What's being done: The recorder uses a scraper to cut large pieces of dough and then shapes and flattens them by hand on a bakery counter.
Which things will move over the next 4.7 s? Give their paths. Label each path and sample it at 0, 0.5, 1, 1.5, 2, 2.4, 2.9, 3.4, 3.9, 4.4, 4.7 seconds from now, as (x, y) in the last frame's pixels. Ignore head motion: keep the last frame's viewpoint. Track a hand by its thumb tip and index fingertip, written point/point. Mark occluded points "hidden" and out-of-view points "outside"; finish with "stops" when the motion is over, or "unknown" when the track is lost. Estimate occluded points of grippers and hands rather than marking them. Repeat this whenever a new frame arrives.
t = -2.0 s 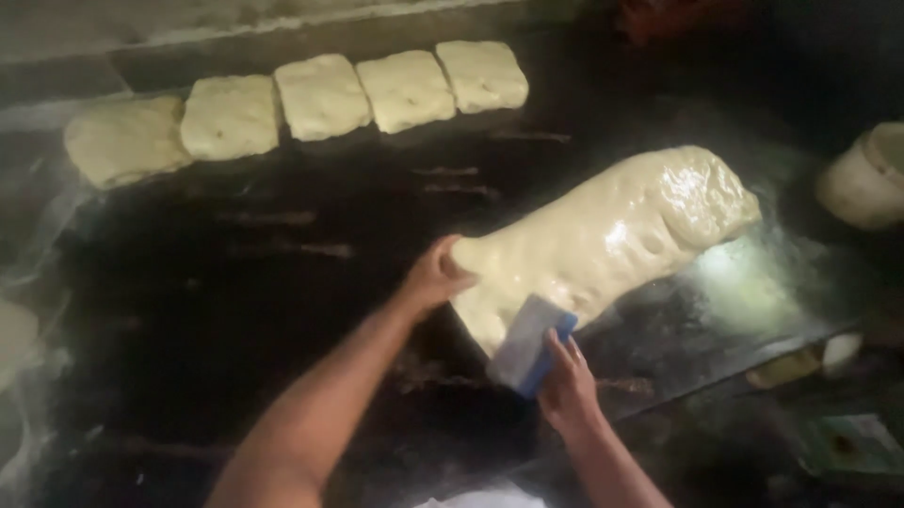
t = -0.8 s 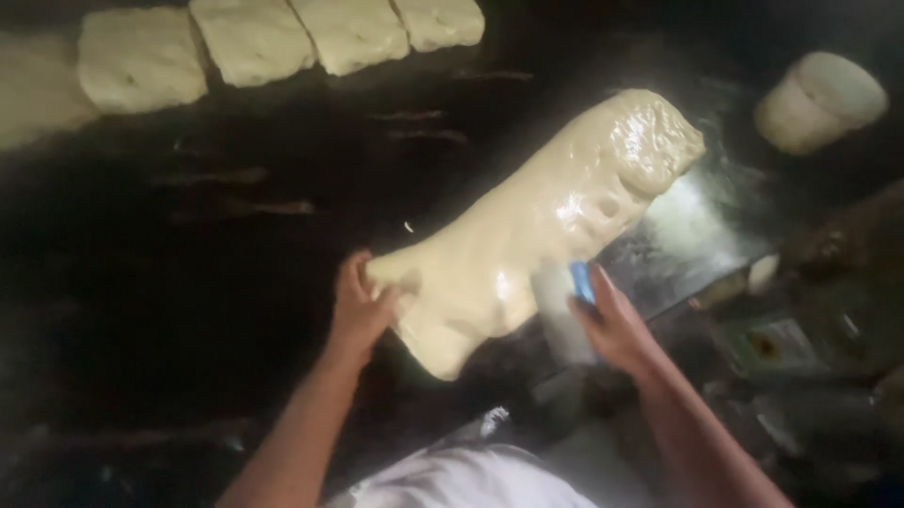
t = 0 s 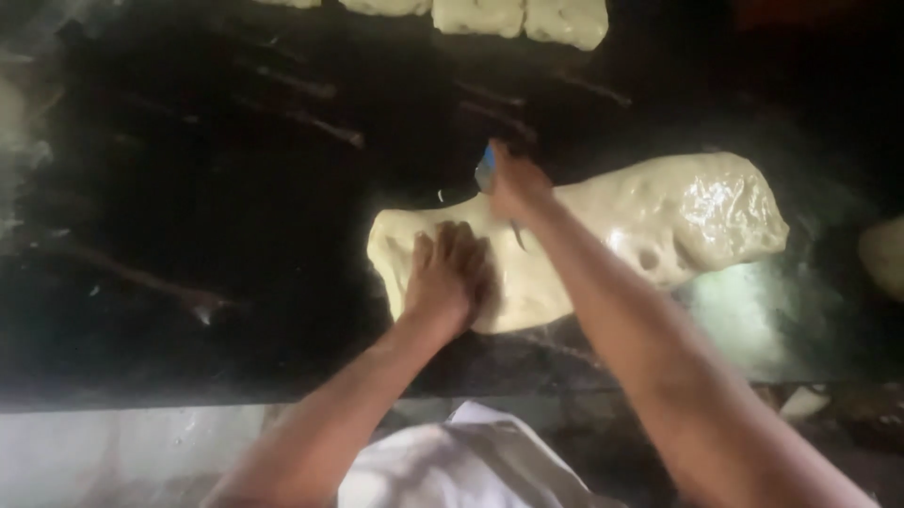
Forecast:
metal dough scraper with blue handle: (489, 172) (512, 198) (551, 300) (691, 362) (687, 317) (683, 323) (663, 337) (577, 319) (550, 303) (614, 360) (682, 105)
large glossy dough slab: (586, 237) (586, 237) (586, 237) (586, 237) (586, 237) (586, 237) (586, 237) (732, 187) (625, 146) (618, 204) (594, 231)
square dough portion: hidden hidden (466, 280) (454, 299) (594, 167) outside (652, 25) stops
left hand: (483, 284)/(482, 238) (490, 283)/(482, 242) (493, 226)/(473, 187) (465, 274)/(493, 229) (713, 108)/(700, 76) outside (612, 146)/(610, 128) (551, 223)/(535, 191) (533, 172)/(528, 145) (485, 196)/(466, 168) (496, 203)/(461, 168)
right hand: (504, 188)/(503, 142) (528, 223)/(521, 179) (560, 314)/(582, 269) (705, 358)/(752, 342) (702, 317)/(735, 295) (695, 324)/(726, 302) (674, 342)/(686, 331) (608, 311)/(597, 304) (592, 281)/(586, 272) (624, 342)/(646, 321) (683, 115)/(742, 31)

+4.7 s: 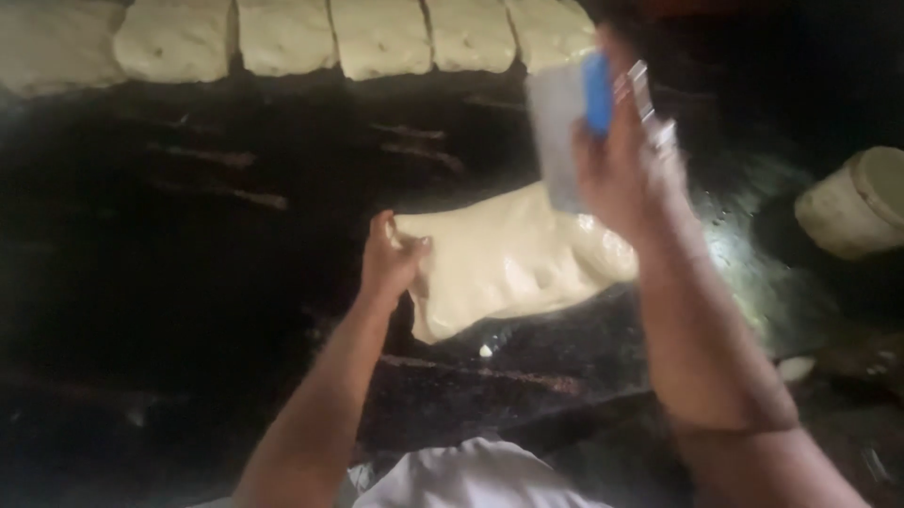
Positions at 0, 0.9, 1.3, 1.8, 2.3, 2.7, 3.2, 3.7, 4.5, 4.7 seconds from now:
metal dough scraper with blue handle: (568, 130) (485, 209) (520, 280) (592, 342) (682, 315) (692, 310) (685, 322) (668, 321) (558, 306) (528, 363)
large glossy dough slab: (516, 261) (569, 231) (592, 228) (592, 228) (592, 228) (592, 228) (592, 228) (592, 228) (584, 224) (550, 263)
square dough portion: hidden (486, 277) (485, 278) (464, 272) (400, 316) (567, 143) (630, 43) stops
left hand: (429, 243)/(391, 214) (430, 245)/(400, 217) (432, 240)/(405, 210) (476, 228)/(462, 190) (458, 312)/(477, 266) (736, 16)/outside outside (500, 197)/(485, 171) (532, 224)/(523, 192) (470, 270)/(464, 244)
right hand: (571, 138)/(602, 55) (501, 230)/(503, 187) (534, 296)/(528, 249) (620, 337)/(650, 305) (683, 313)/(716, 287) (679, 315)/(708, 286) (677, 333)/(702, 305) (672, 320)/(666, 315) (578, 290)/(567, 272) (565, 337)/(559, 334)

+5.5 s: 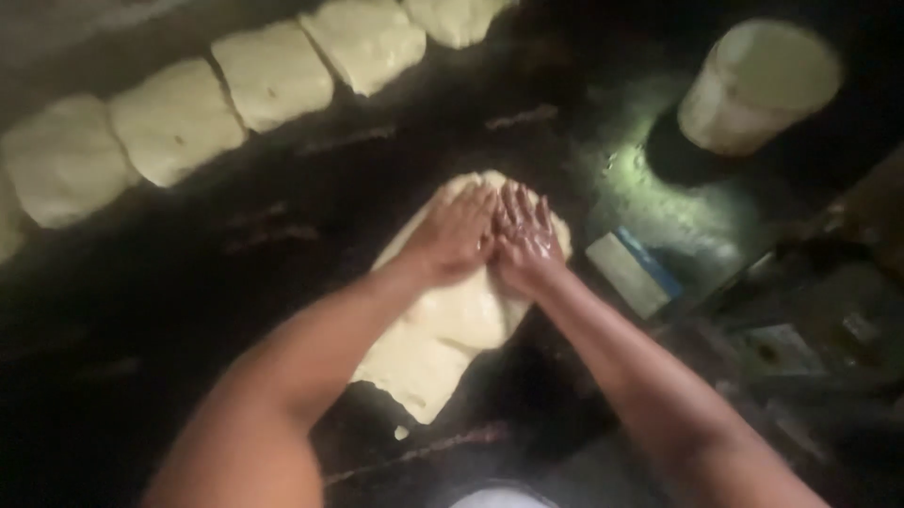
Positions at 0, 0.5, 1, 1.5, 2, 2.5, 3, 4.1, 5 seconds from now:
metal dough scraper with blue handle: (633, 272) (633, 272) (633, 272) (633, 272) (633, 272) (633, 272) (633, 272) (479, 262) (426, 256)
large glossy dough slab: (455, 296) (464, 296) (430, 264) (434, 275) (431, 304) (456, 285) (486, 217) stops
left hand: (498, 228)/(494, 185) (481, 224)/(480, 179) (428, 269)/(440, 235) (417, 292)/(421, 282) (435, 315)/(441, 295) (479, 220)/(489, 184) (486, 170)/(488, 157) (466, 341)/(434, 288) (465, 356)/(443, 301)
right hand: (491, 228)/(498, 190) (481, 206)/(477, 191) (435, 277)/(447, 248) (425, 299)/(424, 306) (433, 312)/(447, 310) (496, 207)/(497, 206) (504, 194)/(498, 167) (500, 247)/(489, 207) (460, 252)/(417, 228)

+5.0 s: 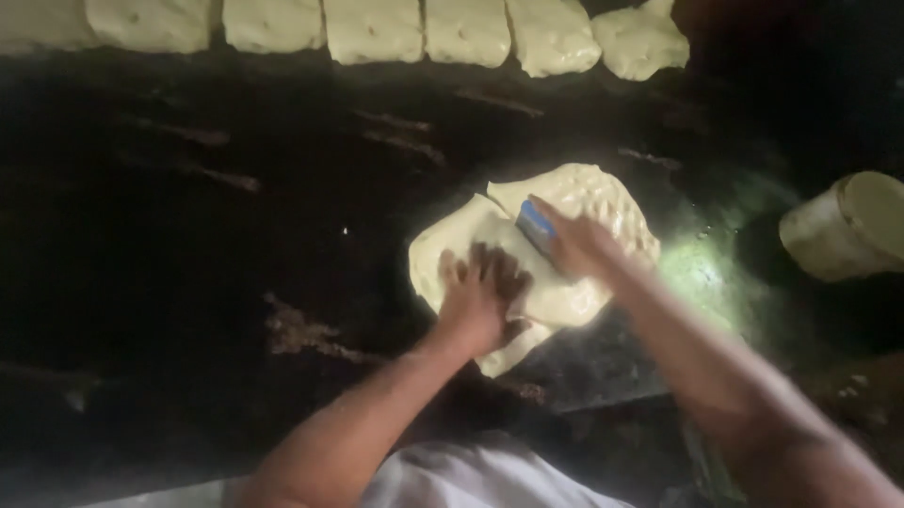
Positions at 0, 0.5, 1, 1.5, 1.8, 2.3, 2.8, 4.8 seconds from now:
metal dough scraper with blue handle: (535, 229) (575, 273) (657, 309) (696, 330) (701, 334) (707, 331) (703, 332) (732, 313)
wide flattened dough portion: (480, 275) (480, 275) (490, 290) (474, 293) (511, 320) (661, 46) (561, 115) (561, 115)
left hand: (531, 328)/(532, 274) (525, 330)/(526, 278) (502, 243)/(486, 214) (477, 279)/(475, 235) (540, 306)/(526, 266) outside (436, 218)/(422, 197) (272, 409)/(233, 393)
right hand: (552, 245)/(525, 206) (582, 284)/(566, 248) (654, 312)/(688, 289) (698, 334)/(722, 313) (699, 336)/(725, 319) stops

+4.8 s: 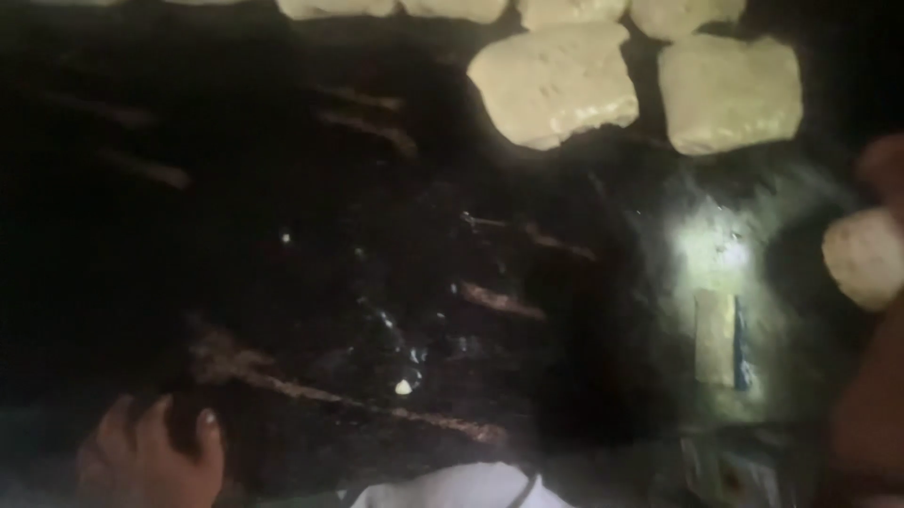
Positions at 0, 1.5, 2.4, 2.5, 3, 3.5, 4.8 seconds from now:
metal dough scraper with blue handle: (722, 339) (681, 201) (340, 375) (440, 335) (325, 219) outside outside
tiny dough scrap: (403, 387) (403, 387) (336, 293) (329, 284) (300, 244) hidden outside
left hand: (198, 436)/(151, 423) (215, 414)/(174, 408) (93, 504)/(87, 461) (32, 506)/(20, 467) (0, 494)/outside outside outside

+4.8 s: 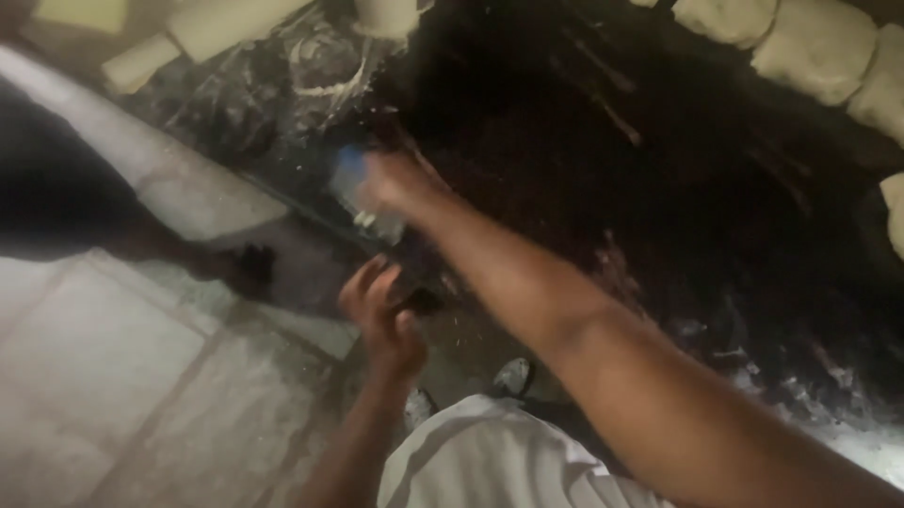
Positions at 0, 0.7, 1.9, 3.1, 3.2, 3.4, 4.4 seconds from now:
metal dough scraper with blue handle: (364, 195) (570, 355) outside outside outside outside hidden
tiny dough scrap: (364, 220) (546, 371) outside hidden hidden hidden hidden
left hand: (406, 314)/(396, 271) (523, 353)/(541, 312) outside outside outside outside outside/(875, 449)
right hand: (373, 186)/(378, 174) (574, 340)/(571, 320) outside outside outside outside outside

